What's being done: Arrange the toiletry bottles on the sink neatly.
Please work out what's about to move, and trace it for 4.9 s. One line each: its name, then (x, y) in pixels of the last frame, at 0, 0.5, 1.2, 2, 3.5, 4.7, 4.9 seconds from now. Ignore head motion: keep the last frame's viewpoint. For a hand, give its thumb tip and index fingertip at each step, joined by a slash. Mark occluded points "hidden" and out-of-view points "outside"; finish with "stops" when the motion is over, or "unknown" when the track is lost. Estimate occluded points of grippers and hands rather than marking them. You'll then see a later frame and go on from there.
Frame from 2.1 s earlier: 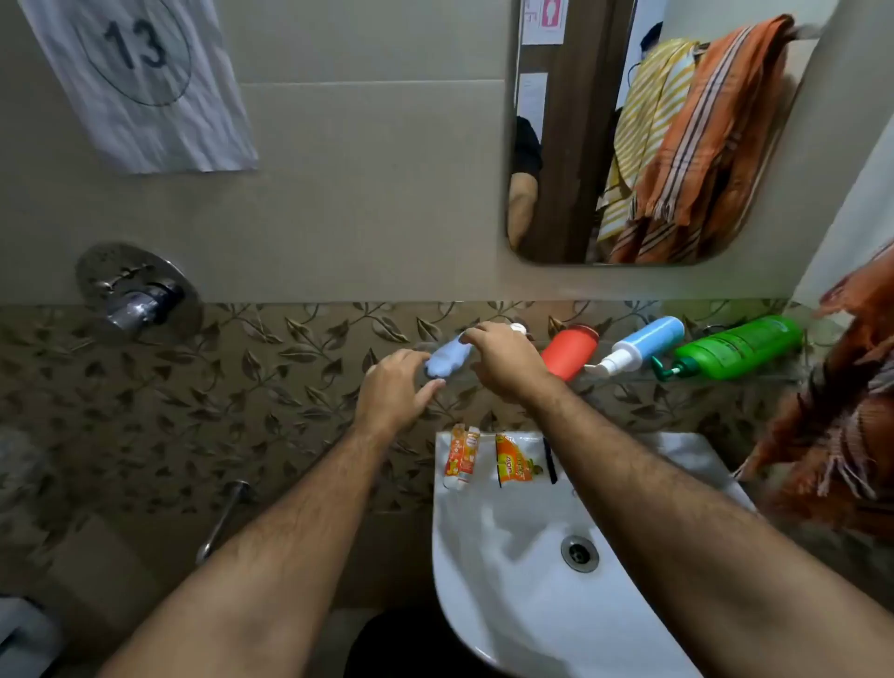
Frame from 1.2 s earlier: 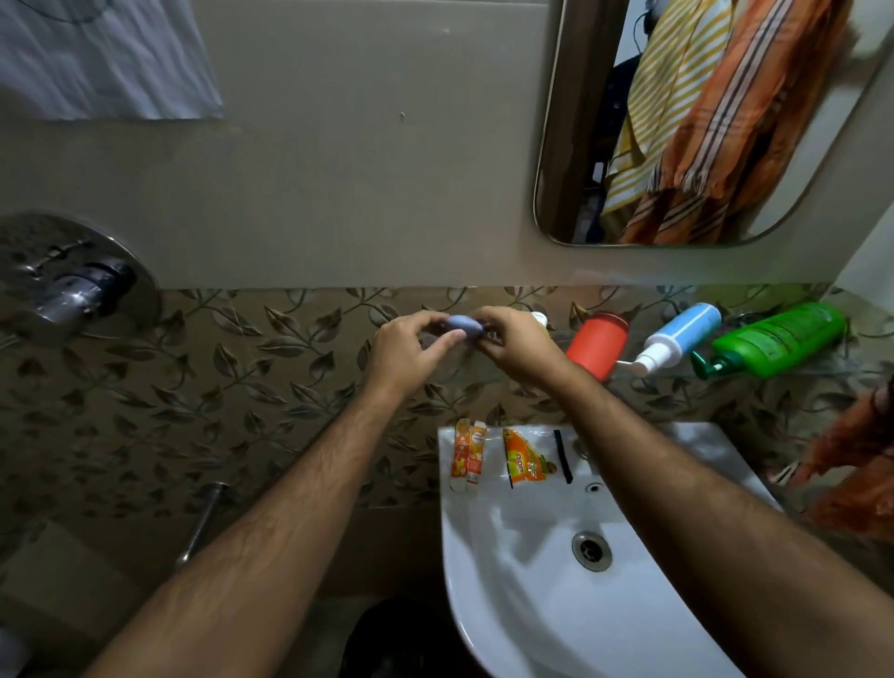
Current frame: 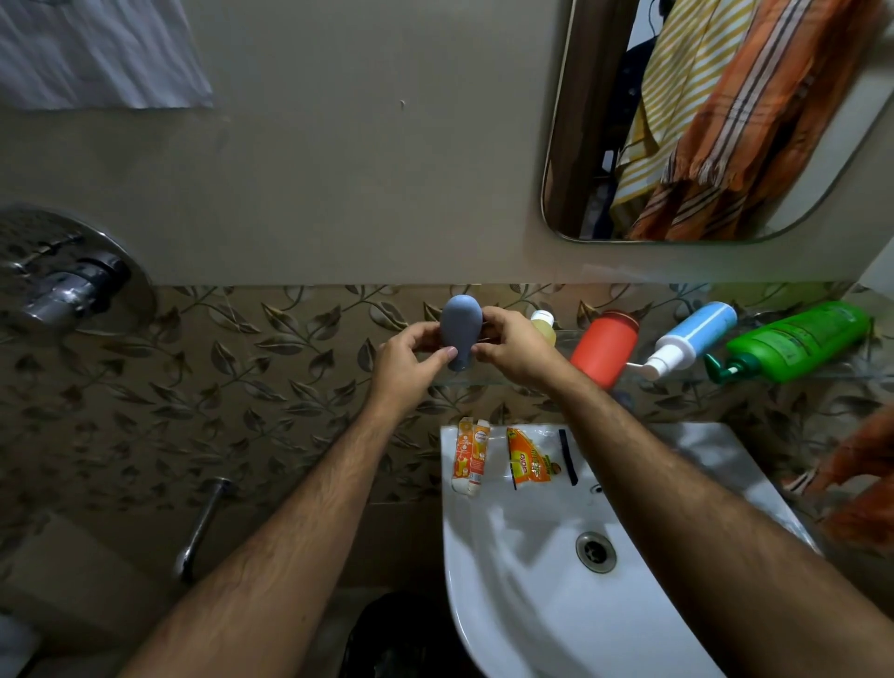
small yellow squeeze bottle: (543, 328) (535, 347) (540, 339) (537, 322) (534, 329) stops
red shampoo bottle: (603, 352) (603, 352) (603, 352) (603, 352) (606, 370) (643, 293) (638, 299)
left hand: (453, 350)/(445, 328) (534, 386)/(530, 347) (545, 353)/(531, 327) (530, 344)/(511, 318) (568, 412)/(571, 361) (615, 339)/(601, 304) (609, 343)/(597, 307)
right hand: (473, 349)/(466, 321) (557, 329)/(538, 312) (550, 355)/(533, 321) (551, 336)/(544, 315) (614, 351)/(591, 330) (635, 324)/(624, 293) (633, 334)/(620, 303)

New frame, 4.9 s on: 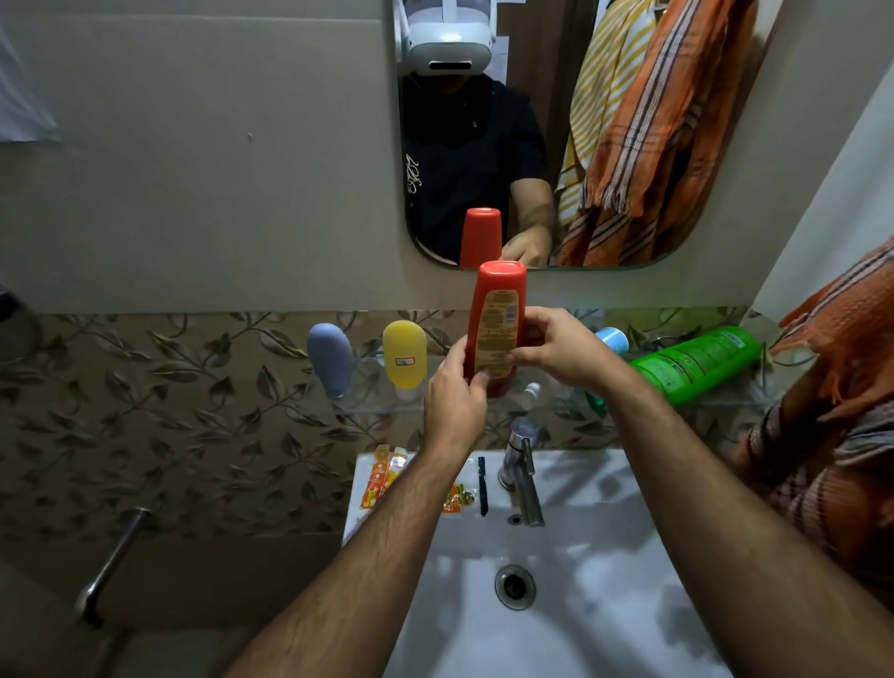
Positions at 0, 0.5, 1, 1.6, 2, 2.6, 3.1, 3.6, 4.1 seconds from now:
light blue bottle with white pump: (609, 343) (609, 343) (609, 343) (580, 368) (585, 351) (595, 334) (582, 333) (573, 336) (570, 336)
left hand: (484, 369)/(475, 333) (476, 372)/(463, 336) (524, 422)/(507, 379) (533, 407)/(530, 372) (556, 362)/(545, 326) (566, 378)/(545, 337) (570, 378)/(542, 332) (561, 384)/(543, 345) (557, 387)/(541, 346)
right hand: (505, 360)/(494, 329) (499, 359)/(490, 329) (562, 343)/(537, 316) (578, 376)/(555, 350) (573, 368)/(556, 328) (583, 328)/(586, 297) (582, 355)/(582, 312) (578, 370)/(567, 325) (577, 369)/(568, 321)

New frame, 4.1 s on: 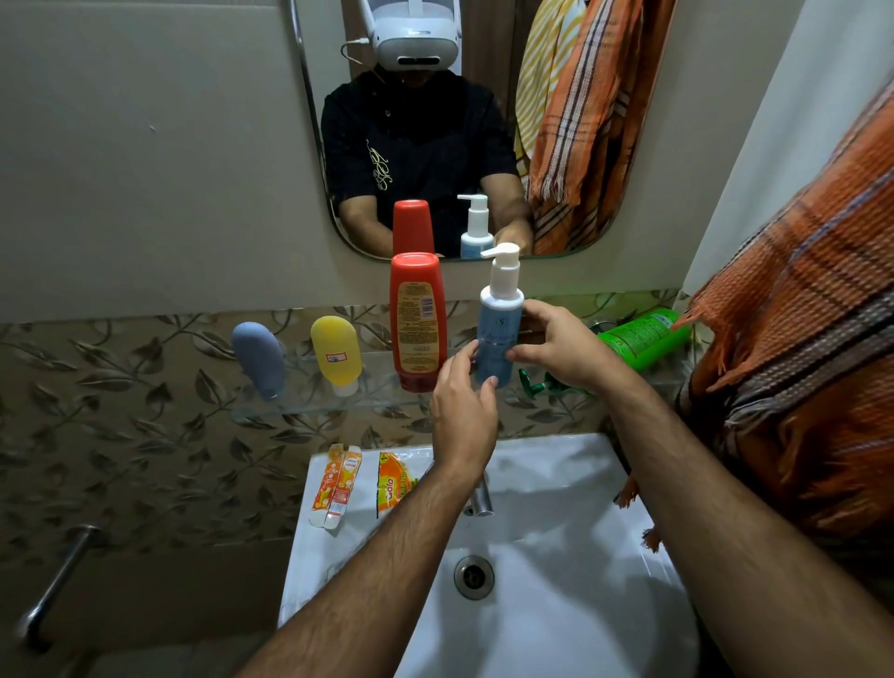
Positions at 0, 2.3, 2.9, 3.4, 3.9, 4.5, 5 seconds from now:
large green pump bottle: (637, 343) (629, 300) (624, 296) (619, 295) stops
left hand: (490, 376)/(474, 336) (613, 345)/(593, 303) (599, 345)/(587, 314) (591, 346)/(579, 316) (592, 345)/(579, 316) (595, 354)/(568, 315) (598, 355)/(576, 313)

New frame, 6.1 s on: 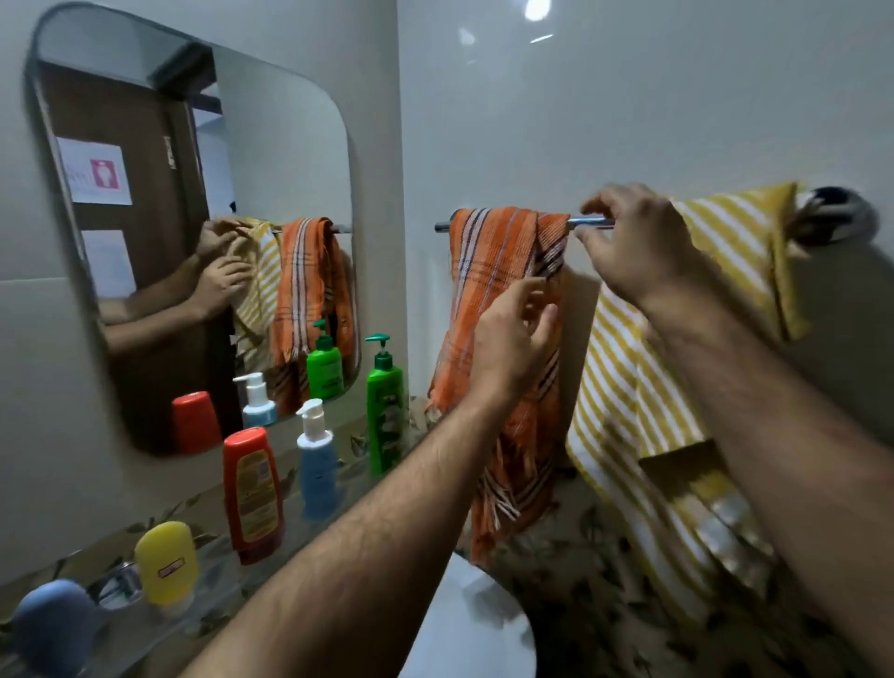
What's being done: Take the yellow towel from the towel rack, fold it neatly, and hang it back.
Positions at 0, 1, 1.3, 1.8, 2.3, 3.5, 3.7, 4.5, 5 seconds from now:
yellow and white striped towel: (670, 384) (603, 382) (585, 397) (611, 429) (605, 444) outside outside outside outside
left hand: (552, 305)/(544, 280) (605, 260)/(620, 251) (631, 314)/(630, 303) (653, 244)/(619, 270) (621, 317)/(599, 331) (287, 650)/outside outside unknown
right hand: (581, 227)/(585, 213) (691, 217)/(696, 218) (660, 249)/(682, 257) (654, 314)/(656, 318) (643, 313)/(634, 293) (450, 632)/(439, 669) outside outside unknown

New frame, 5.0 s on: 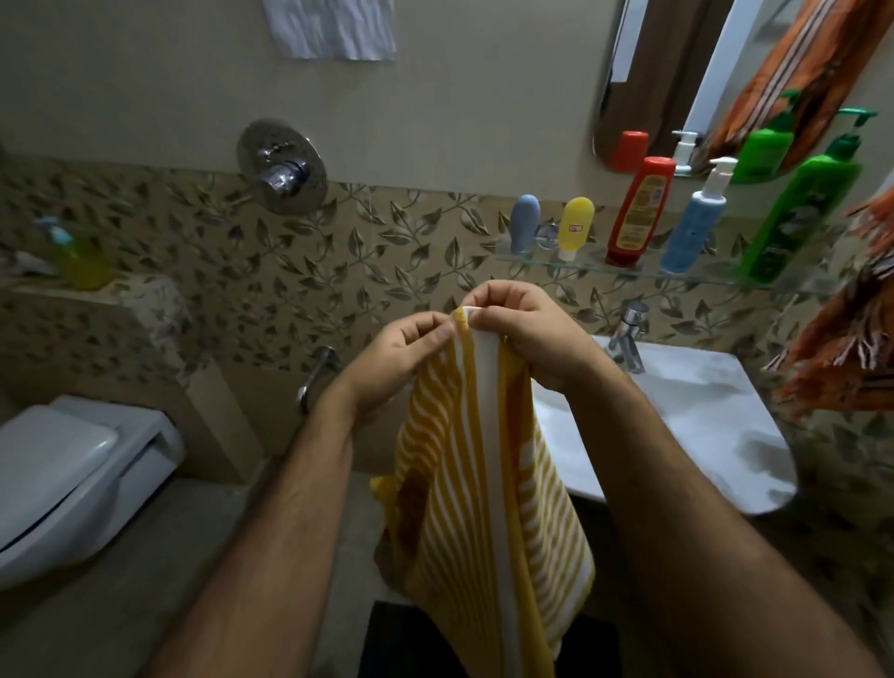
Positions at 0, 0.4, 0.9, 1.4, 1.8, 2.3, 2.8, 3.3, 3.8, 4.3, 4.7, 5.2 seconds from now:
yellow and white striped towel: (482, 482) (530, 444) (556, 449) (544, 422) (542, 414) (478, 455) (491, 478) (513, 465) (503, 478) (513, 432) (535, 472) (541, 487)
left hand: (456, 328)/(472, 331) (500, 281)/(502, 289) (532, 298)/(507, 306) (420, 345)/(437, 334) (361, 359)/(362, 353) (400, 324)/(406, 335) (461, 353)/(467, 346) (417, 337)/(411, 303) (397, 365)/(386, 357) (349, 353)/(337, 355) (482, 371)/(470, 345) (465, 362)/(470, 354)
right hand: (468, 320)/(461, 317) (545, 344)/(521, 267) (535, 304)/(516, 276) (580, 252)/(583, 266) (577, 236)/(576, 259) (496, 302)/(490, 306) (489, 342)/(489, 351) (540, 318)/(538, 338) (570, 328)/(563, 344) (597, 288)/(589, 294) (507, 353)/(505, 357) (540, 400)/(564, 411)

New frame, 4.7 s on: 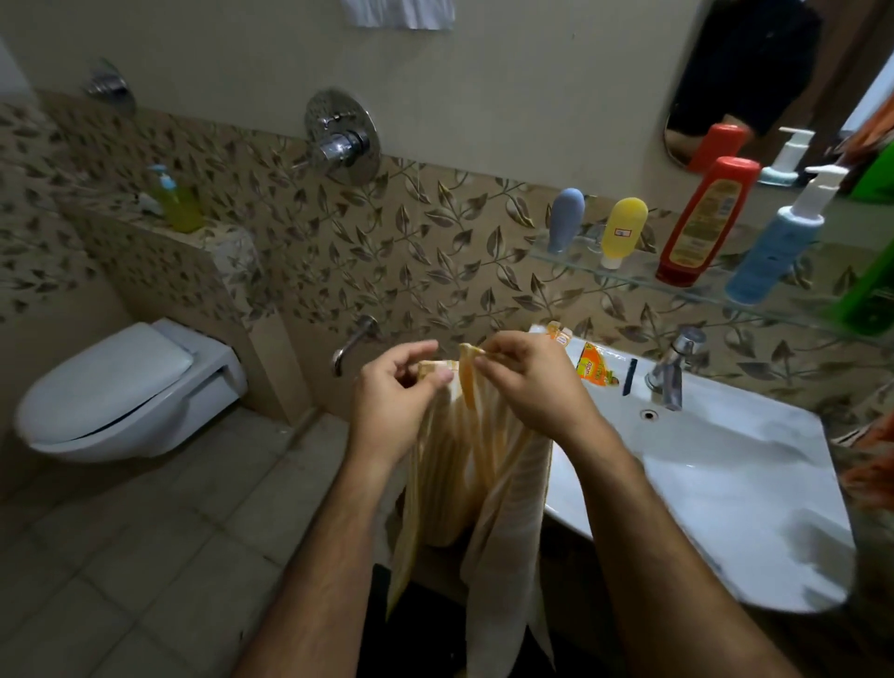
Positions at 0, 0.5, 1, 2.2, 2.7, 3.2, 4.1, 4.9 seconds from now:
yellow and white striped towel: (475, 489) (473, 507) (476, 541) (477, 533) (494, 500) (486, 514) (482, 514) (481, 532)
left hand: (447, 371)/(440, 341) (436, 358)/(440, 351) (462, 412)/(456, 362) (474, 410)/(481, 370) (452, 367)/(457, 365) (502, 395)/(514, 360) (456, 382)/(458, 382) (488, 409)/(490, 367)
right hand: (477, 357)/(477, 361) (493, 415)/(516, 433) (486, 406)/(483, 409) (486, 401)/(490, 410) (524, 403)/(529, 420) (503, 382)/(501, 391) (542, 380)/(539, 396) (489, 403)/(495, 416)

